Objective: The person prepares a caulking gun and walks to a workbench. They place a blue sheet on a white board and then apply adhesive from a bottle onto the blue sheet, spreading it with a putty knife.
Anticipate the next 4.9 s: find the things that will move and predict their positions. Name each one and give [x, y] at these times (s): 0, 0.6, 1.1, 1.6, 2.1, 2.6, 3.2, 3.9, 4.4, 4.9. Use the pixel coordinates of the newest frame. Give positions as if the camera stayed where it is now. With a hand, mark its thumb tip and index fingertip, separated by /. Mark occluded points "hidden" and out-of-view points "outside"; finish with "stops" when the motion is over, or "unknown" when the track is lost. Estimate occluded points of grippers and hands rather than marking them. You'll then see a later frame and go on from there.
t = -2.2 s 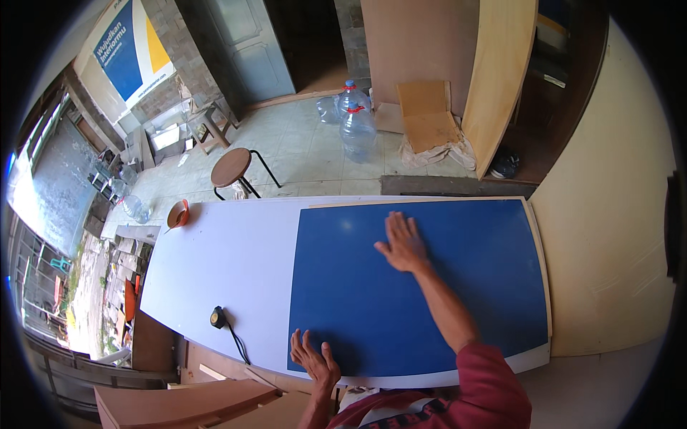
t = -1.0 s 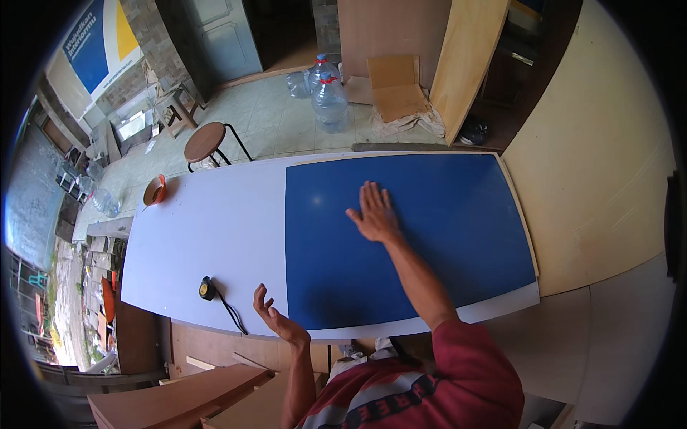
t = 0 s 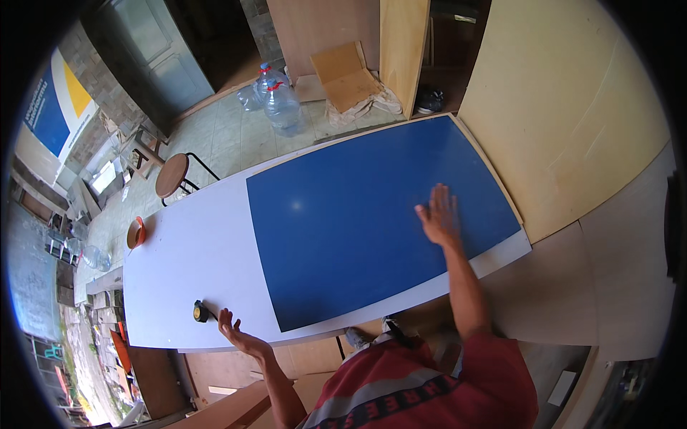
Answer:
left hand: [224, 327]/[222, 310] [226, 282]/[226, 256] [240, 306]/[239, 292] [349, 262]/[337, 256] [346, 263]/[326, 260] [375, 259]/[353, 243] [487, 292]/[499, 270] [475, 239]/[480, 227] stops
right hand: [417, 211]/[435, 192] [279, 317]/[280, 281] [527, 238]/[534, 241] [330, 213]/[339, 184] [432, 133]/[451, 125] [502, 267]/[519, 267] [505, 315]/[506, 313] [506, 257]/[509, 251] stops

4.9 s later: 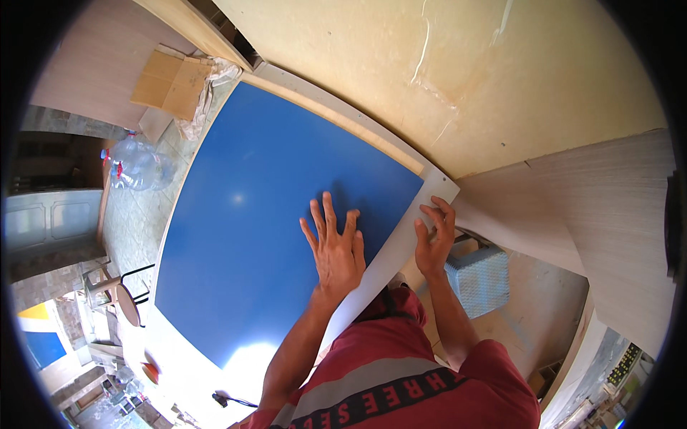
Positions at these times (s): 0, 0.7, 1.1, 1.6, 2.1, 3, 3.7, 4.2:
blue-backed mirror sheet: [277, 209] [275, 214] [272, 230] [199, 206] [131, 171] [123, 163] [127, 162] [152, 193]
left hand: [355, 235]/[356, 215] [293, 352]/[283, 317] [283, 363]/[278, 338] [157, 398]/[143, 368] [50, 311]/[56, 319] [40, 299]/[39, 298] [39, 281]/[37, 279] [121, 377]/[112, 372]
right hand: [418, 221]/[422, 209] [402, 199]/[386, 184] [408, 196]/[391, 187] [306, 67]/[268, 77] unknown

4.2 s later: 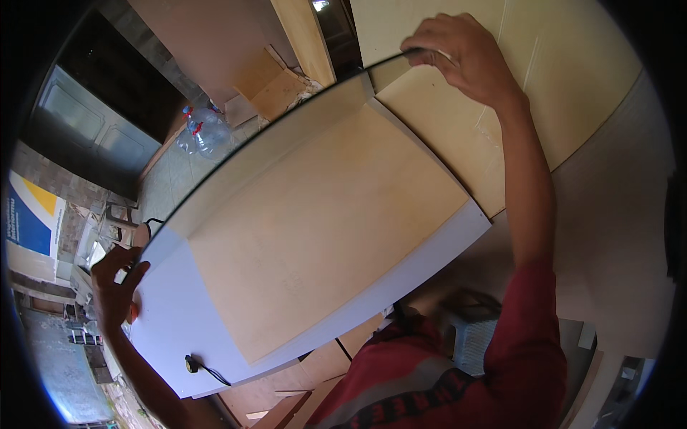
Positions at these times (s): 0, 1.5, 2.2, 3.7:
blue-backed mirror sheet: [268, 145] [322, 232] [315, 237] [315, 237]
left hand: [145, 267]/[140, 256] [350, 306]/[328, 284] [280, 331]/[247, 332] [245, 382]/[236, 388]
right hand: [432, 62]/[415, 55] [404, 267]/[412, 234] [481, 258]/[482, 248] [321, 158]/[337, 132]

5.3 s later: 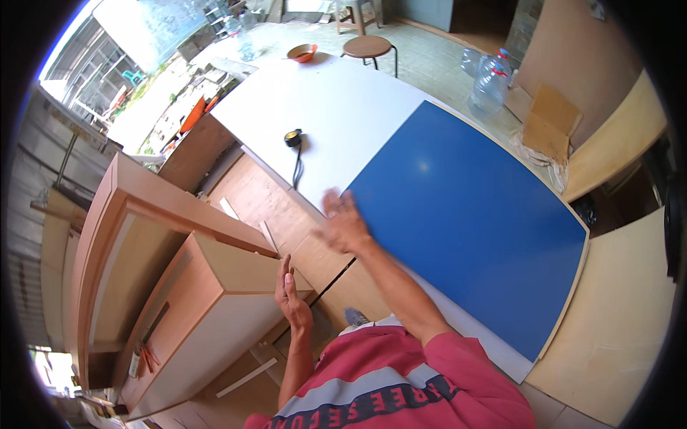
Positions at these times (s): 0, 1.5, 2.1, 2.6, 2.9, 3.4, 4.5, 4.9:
plastic adhesive bottle with blue label: hidden [115, 407] [115, 407] [115, 407] [115, 407] [118, 406] outside outside
white glue-stained spreader: hidden hidden [97, 411] [97, 411] [97, 411] [97, 410] outside outside
left hand: [284, 277]/[286, 259] [188, 298]/[181, 295] [167, 369]/[167, 364] outside outside [120, 404]/[116, 408] outside outside
right hand: [318, 228]/[332, 201] [210, 217]/[202, 245] [170, 302]/[171, 305] [142, 402]/[142, 402] [122, 414]/[117, 410] [106, 413]/[96, 408] outside outside

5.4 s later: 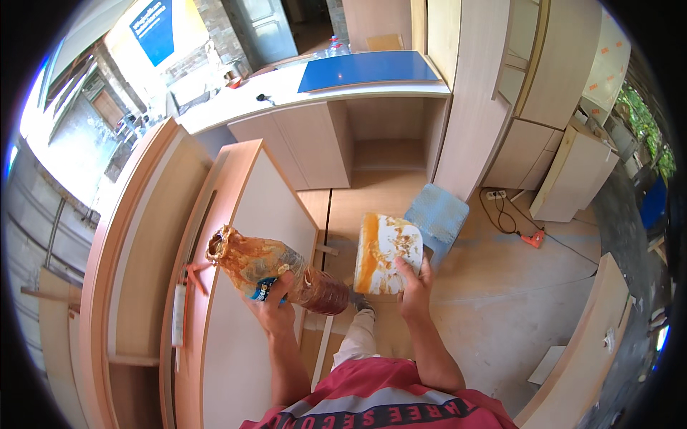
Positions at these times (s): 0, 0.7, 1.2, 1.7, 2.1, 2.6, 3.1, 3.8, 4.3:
plastic adhesive bottle with blue label: [277, 273] [296, 126] [305, 75] [321, 38] [350, 31] [374, 29] [379, 25] [334, 32] [299, 56]
white glue-stained spreader: [389, 253] [360, 160] [337, 89] [406, 86] [420, 87] [435, 84] [431, 79] [418, 70] [345, 38]
left hand: [285, 277]/[263, 257] [299, 130]/[289, 126] [330, 85]/[319, 80] [311, 46]/[312, 36] [340, 36]/[347, 28] [368, 32]/[374, 26] [373, 28]/[378, 22] [329, 38]/[327, 28] [291, 64]/[291, 54]
right hand: [398, 261]/[403, 245] [370, 168]/[360, 165] [344, 95]/[338, 97] [410, 91]/[417, 95] [423, 92]/[430, 98] [439, 88]/[443, 95] [436, 84]/[440, 89] [420, 76]/[426, 79] [351, 44]/[348, 42]

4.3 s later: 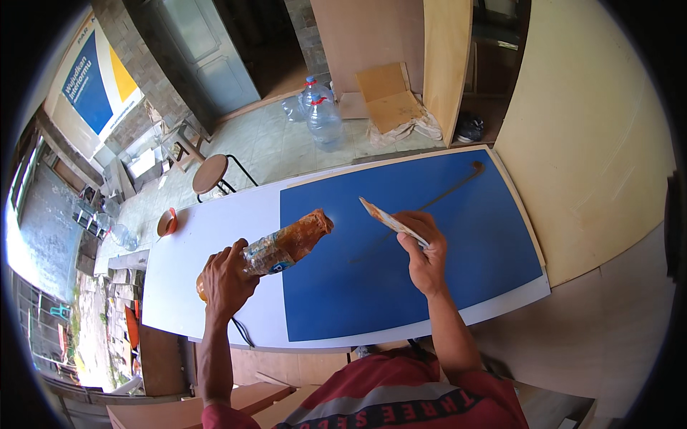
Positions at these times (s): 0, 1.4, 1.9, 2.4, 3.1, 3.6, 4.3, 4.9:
plastic adhesive bottle with blue label: [268, 254] [283, 245] [219, 236] [219, 265] hidden hidden hidden hidden
white glue-stained spreader: [393, 222] [362, 243] [435, 287] [495, 163] [494, 198] [483, 156] [469, 165] [457, 168]
left hand: [255, 275]/[246, 247] [263, 266]/[258, 239] [244, 246]/[216, 237] [241, 258]/[216, 263] unknown
right hand: [405, 232]/[397, 221] [374, 252]/[366, 239] [443, 302]/[436, 290] [498, 177]/[499, 175] [493, 171]/[495, 177] [487, 131]/[492, 137] [469, 137]/[472, 143] [451, 142]/[455, 145]

